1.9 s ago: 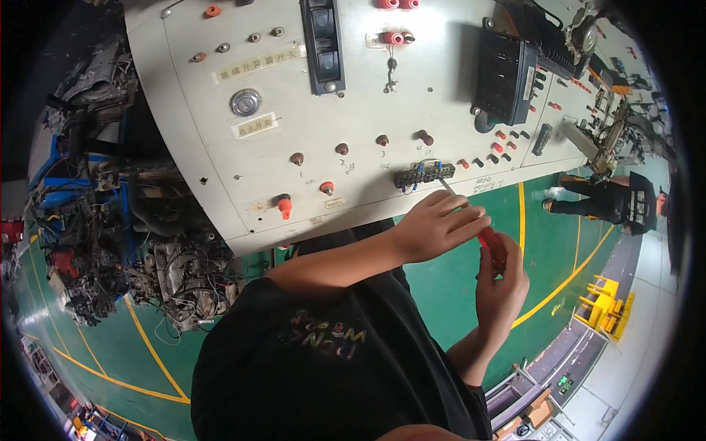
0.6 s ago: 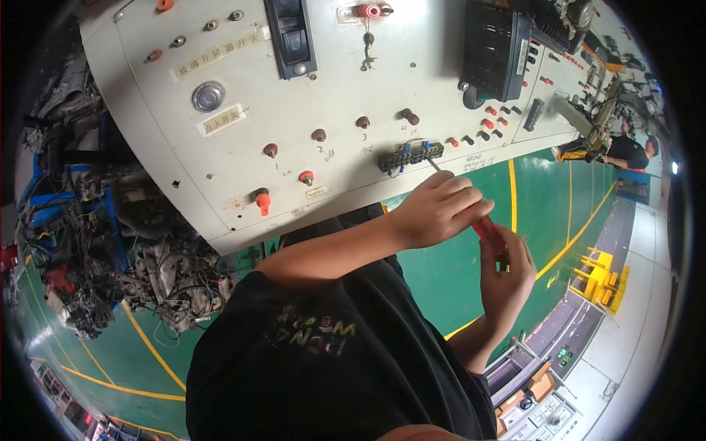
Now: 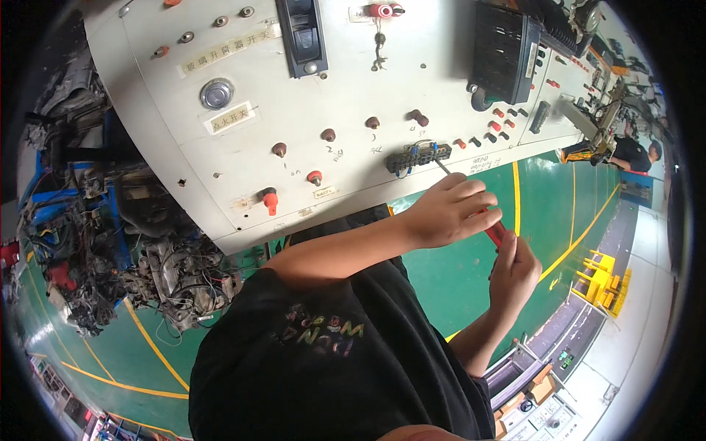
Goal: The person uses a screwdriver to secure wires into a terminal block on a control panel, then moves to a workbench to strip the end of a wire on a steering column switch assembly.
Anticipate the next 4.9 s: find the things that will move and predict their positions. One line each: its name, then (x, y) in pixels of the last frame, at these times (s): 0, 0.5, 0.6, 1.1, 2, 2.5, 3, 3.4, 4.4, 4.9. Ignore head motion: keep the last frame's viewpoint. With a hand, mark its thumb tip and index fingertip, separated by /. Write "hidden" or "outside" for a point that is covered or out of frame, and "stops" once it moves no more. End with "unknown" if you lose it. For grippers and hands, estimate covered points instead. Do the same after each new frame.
red-handled screwdriver: (493, 228) (479, 218) (477, 217) (484, 217) (472, 221) (460, 222) (454, 218) (452, 216) (462, 205) (462, 210)
left hand: (482, 221)/(496, 214) (473, 212)/(492, 203) (465, 208)/(489, 200) (468, 205)/(487, 199) (461, 210)/(478, 204) (455, 210)/(470, 206) (453, 210)/(463, 205) (453, 210)/(459, 202) (464, 204)/(465, 192) (459, 206)/(463, 197)
right hand: (499, 243)/(508, 233) (490, 235)/(495, 236) (483, 238)/(497, 230) (487, 234)/(503, 225) (468, 240)/(485, 224) (451, 251)/(477, 226) (438, 248)/(467, 222) (434, 248)/(463, 222) (456, 217)/(474, 212) (462, 224)/(477, 223)

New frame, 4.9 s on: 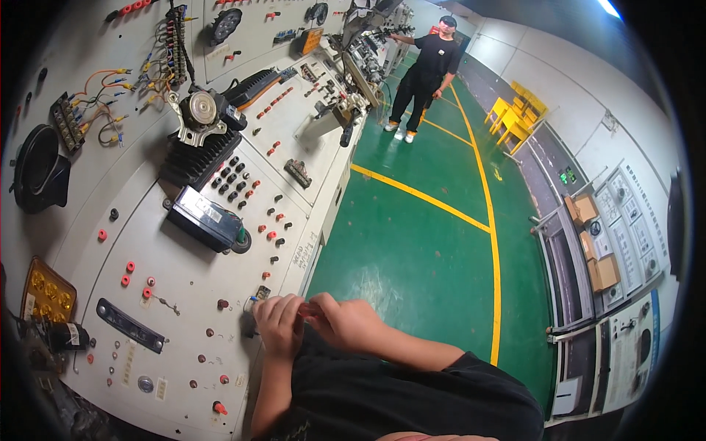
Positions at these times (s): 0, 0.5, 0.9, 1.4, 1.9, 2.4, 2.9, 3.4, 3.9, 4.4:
red-handled screwdriver: (304, 310) (308, 311) (308, 315) (314, 311) (327, 304) (324, 300) (326, 301) (327, 300) (317, 295) (324, 305)
left hand: (304, 308)/(300, 301) (305, 312)/(302, 302) (306, 315)/(305, 305) (310, 314)/(302, 294) (319, 312)/(314, 294) (317, 310)/(313, 292) (318, 309)/(314, 292) (320, 308)/(315, 291) (312, 300)/(306, 282) (316, 306)/(315, 291)
right hand: (309, 319)/(319, 305) (319, 329)/(320, 305) (321, 330)/(319, 309) (321, 319)/(324, 304) (332, 315)/(329, 299) (327, 311)/(326, 295) (328, 311)/(326, 294) (331, 308)/(329, 292) (331, 295)/(342, 293) (324, 306)/(345, 307)

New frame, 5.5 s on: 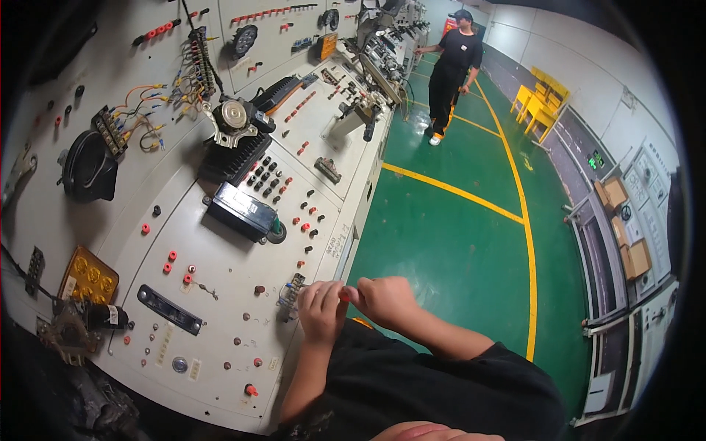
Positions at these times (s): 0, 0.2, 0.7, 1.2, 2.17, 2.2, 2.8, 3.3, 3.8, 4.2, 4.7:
right hand: (348, 292)/(364, 294) (351, 302)/(364, 296) (346, 305)/(366, 307) (350, 303)/(368, 304) (345, 299)/(360, 297) (346, 300)/(361, 297) (344, 296)/(358, 286) (349, 300)/(361, 293) (340, 320)/(343, 299) (344, 304)/(360, 299) (350, 308)/(363, 298)

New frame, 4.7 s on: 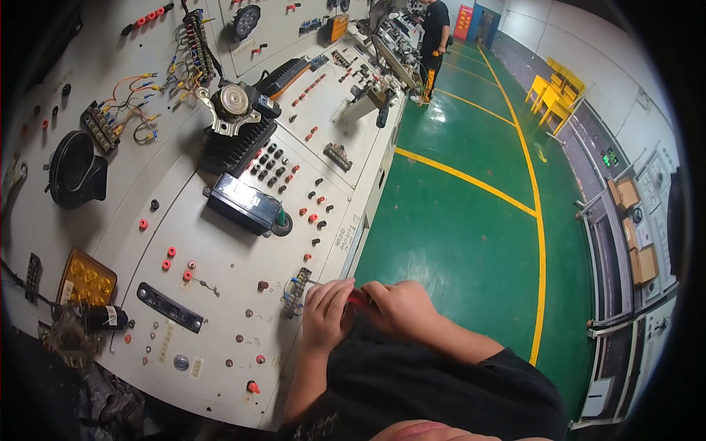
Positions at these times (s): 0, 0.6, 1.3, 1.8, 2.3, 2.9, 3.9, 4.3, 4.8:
red-handled screwdriver: (355, 297) (363, 287) (367, 268) (362, 287) (347, 279) (339, 284) (363, 273) (357, 277) (353, 276)
left hand: (353, 301)/(353, 287) (357, 299)/(357, 286) (371, 287)/(366, 271) (358, 292)/(354, 276) (345, 306)/(337, 282) (429, 426)/(405, 425) (332, 358)/(320, 349) (330, 349)/(314, 334) (328, 347)/(312, 332)
right hand: (357, 308)/(370, 297) (368, 289)/(374, 286) (383, 270)/(384, 259) (366, 298)/(366, 279) (356, 286)/(362, 276) (357, 295)/(353, 278) (380, 279)/(383, 265) (375, 282)/(376, 268) (369, 281)/(371, 266)

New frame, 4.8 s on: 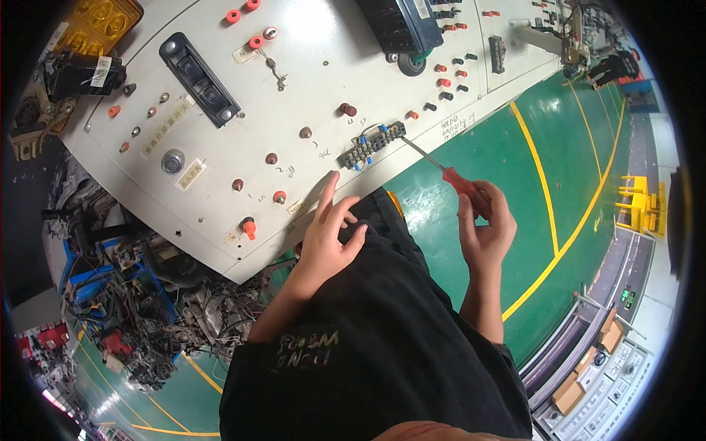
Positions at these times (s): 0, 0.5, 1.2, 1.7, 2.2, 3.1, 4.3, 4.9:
red-handled screwdriver: (450, 175) (449, 172) (452, 165) (450, 169) (457, 167) stops
left hand: (359, 226)/(356, 199) (368, 225)/(363, 196) (371, 224)/(364, 204) (371, 224)/(364, 204) (370, 221)/(365, 205) (368, 219)/(364, 207) (368, 221)/(363, 211) (371, 225)/(365, 215)
right hand: (462, 195)/(476, 183) (475, 199)/(487, 186) (471, 183)/(492, 167) (465, 187)/(484, 164) (477, 192)/(501, 165) (476, 186)/(492, 173) (474, 174)/(490, 169) (488, 174)/(497, 171)

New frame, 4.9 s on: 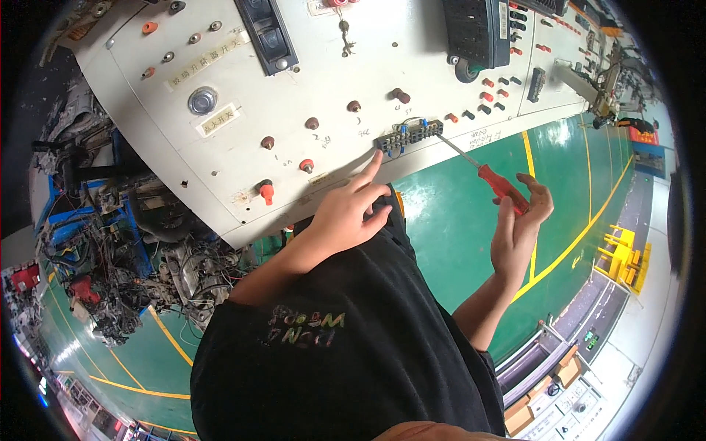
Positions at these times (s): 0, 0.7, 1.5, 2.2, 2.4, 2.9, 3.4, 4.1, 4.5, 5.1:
red-handled screwdriver: (485, 172) (465, 169) (469, 169) (471, 167) (478, 172) (468, 168) (480, 170) (474, 163) (485, 163) (460, 157)
left hand: (386, 209)/(383, 198) (369, 203)/(366, 197) (369, 196)/(369, 188) (370, 198)/(371, 189) (372, 199)/(372, 189) (370, 199)/(371, 189) (386, 206)/(383, 197) (385, 207)/(378, 200) (395, 203)/(387, 197) (369, 194)/(367, 187)
right hand: (511, 188)/(517, 187) (475, 195)/(495, 184) (474, 184)/(490, 184) (473, 188)/(487, 188) (479, 184)/(496, 187) (466, 185)/(490, 178) (491, 183)/(510, 176) (492, 182)/(502, 173) (501, 179)/(506, 170) (473, 161)/(482, 181)

